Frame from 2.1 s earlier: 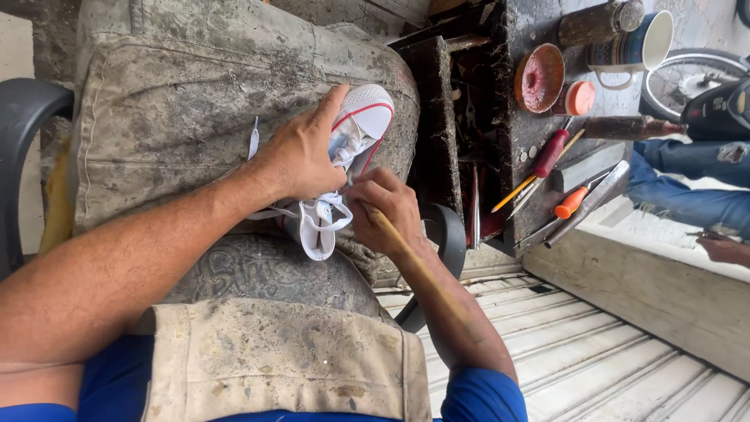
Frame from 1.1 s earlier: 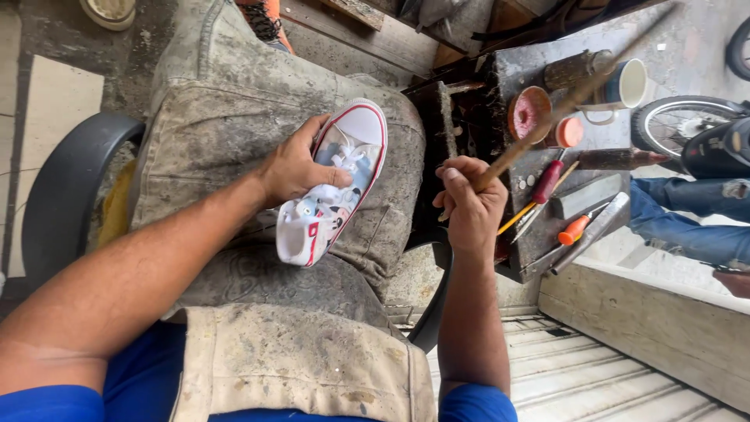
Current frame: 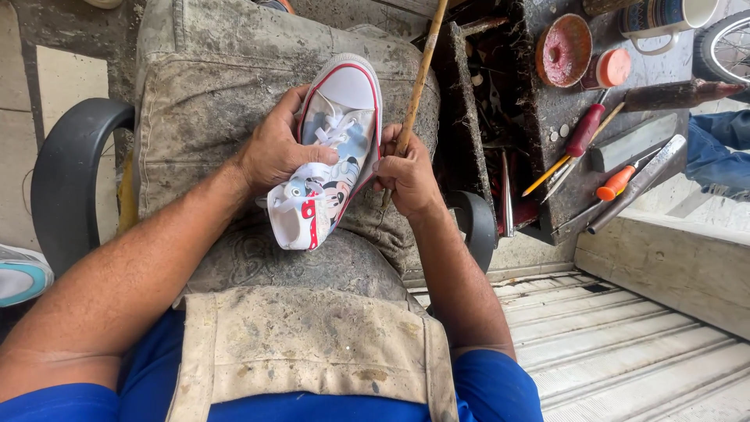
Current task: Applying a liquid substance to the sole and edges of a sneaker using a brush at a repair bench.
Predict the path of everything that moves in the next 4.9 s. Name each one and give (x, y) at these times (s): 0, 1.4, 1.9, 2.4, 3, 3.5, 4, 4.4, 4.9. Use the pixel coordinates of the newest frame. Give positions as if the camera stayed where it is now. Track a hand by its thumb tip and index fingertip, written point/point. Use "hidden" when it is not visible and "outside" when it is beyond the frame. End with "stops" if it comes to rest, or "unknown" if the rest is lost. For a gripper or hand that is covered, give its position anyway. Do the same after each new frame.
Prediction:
small white sneaker with red trim: (333, 158) (353, 169) (353, 172) (336, 152) (344, 48) outside outside outside (380, 71)
long wooden-handled brush: (422, 76) (461, 88) (481, 79) (309, 135) (487, 107) (564, 40) (503, 72) (537, 91) (645, 152)
left hand: (336, 157)/(325, 91) (321, 154)/(304, 107) (323, 171)/(299, 101) (335, 199)/(327, 178) (343, 113)/(351, 74) outside outside (401, 18)/outside (364, 91)/(382, 51)
right hand: (374, 168)/(383, 142) (397, 187)/(410, 159) (390, 191)/(404, 161) (369, 191)/(396, 151) (358, 179)/(394, 120) (402, 23)/(430, 17) (380, 39)/(410, 43) (372, 84)/(408, 80) (511, 158)/(491, 143)

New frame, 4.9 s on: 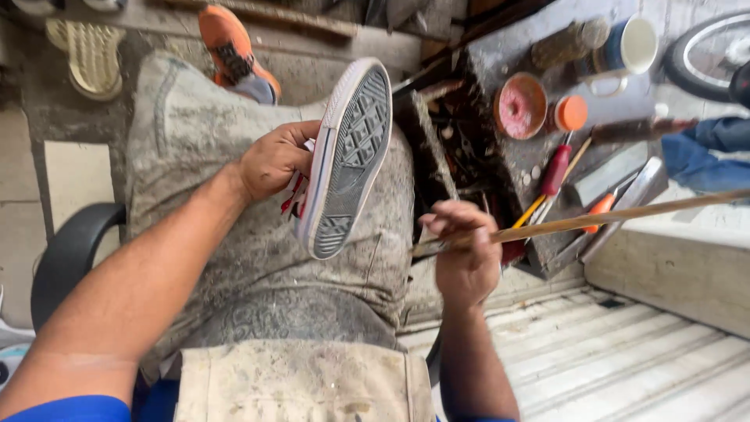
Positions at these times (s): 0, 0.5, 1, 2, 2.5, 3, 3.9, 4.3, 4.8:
small white sneaker with red trim: (343, 161) (346, 206) (345, 197) (342, 194) (341, 196) (344, 197) (336, 199) stops
long wooden-handled brush: (592, 219) (642, 203) (662, 95) (528, 217) (497, 214) (478, 216) (456, 237) (459, 253) (472, 257)
left hand: (330, 179)/(343, 144) (354, 244)/(339, 172) (345, 229)/(342, 169) (341, 223)/(343, 170) (340, 223)/(342, 173) (340, 225)/(344, 177) (335, 222)/(332, 169) (336, 225)/(335, 175) (334, 226)/(330, 175)
right hand: (472, 229)/(453, 215) (540, 144)/(557, 143) (537, 104)/(550, 101) (403, 215)/(414, 208) (378, 208)/(379, 208) (380, 201)/(378, 201) (385, 189)/(382, 196) (372, 222)/(367, 229) (368, 236)/(367, 243)

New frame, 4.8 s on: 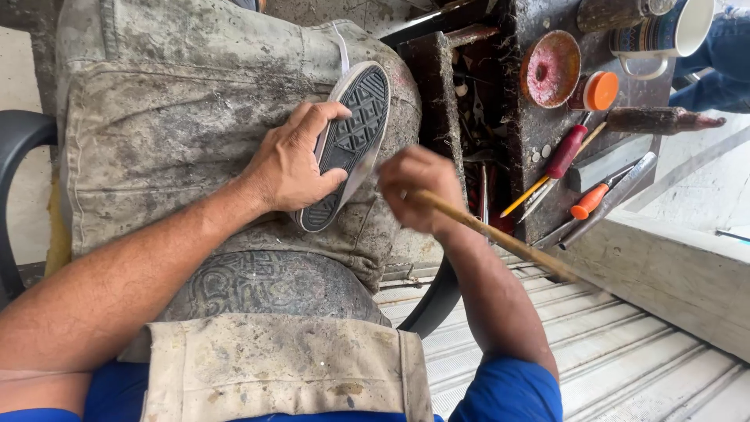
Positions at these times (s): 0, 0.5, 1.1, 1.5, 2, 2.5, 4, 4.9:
small white sneaker with red trim: (345, 145) (346, 150) (341, 151) (339, 151) (344, 148) (342, 143) (322, 133) (332, 138)
long wooden-handled brush: (492, 232) (706, 156) (712, 59) (713, 94) (704, 178) (536, 182) (491, 185) (460, 217)
left hand: (338, 177)/(344, 115) (339, 176)/(343, 113) (332, 178)/(336, 112) (332, 176)/(334, 110) (335, 172)/(338, 106) (336, 172)/(339, 110) (314, 155)/(308, 91) (324, 161)/(317, 97)
right hand: (377, 194)/(377, 202) (595, 92)/(609, 96) (591, 48)/(594, 63) (603, 61)/(610, 70) (608, 101)/(621, 109) (387, 171)/(393, 174) (374, 153)/(390, 164) (394, 128)/(410, 137)

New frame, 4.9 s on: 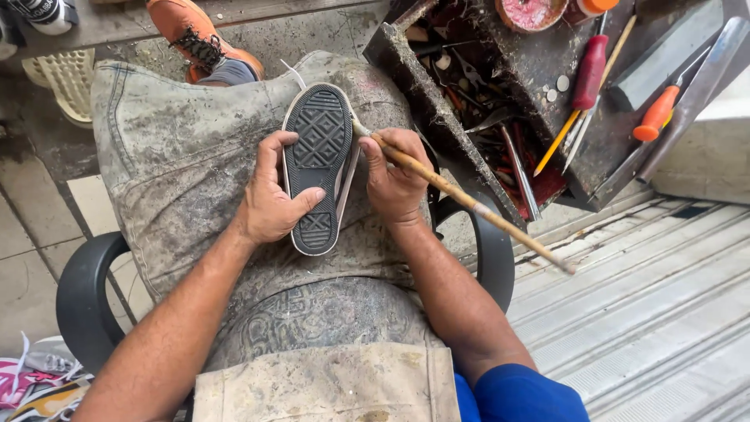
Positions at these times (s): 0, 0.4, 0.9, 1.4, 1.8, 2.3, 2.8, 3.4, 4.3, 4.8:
long wooden-handled brush: (463, 197) (462, 158) (511, 144) (496, 183) outside outside (570, 116) (500, 135) (488, 132) (486, 180)
left hand: (320, 191)/(291, 138) (323, 193)/(296, 139) (330, 197)/(305, 142) (331, 198)/(308, 140) (328, 203)/(304, 146) (326, 208)/(300, 151) (329, 204)/(306, 148) stops
right hand: (363, 137)/(381, 138) (379, 116)/(394, 117) (379, 142)/(395, 147) (409, 100)/(423, 106) outside outside (412, 137)/(431, 131) (376, 129)/(390, 125) (373, 114)/(386, 115) (368, 196)/(380, 205)

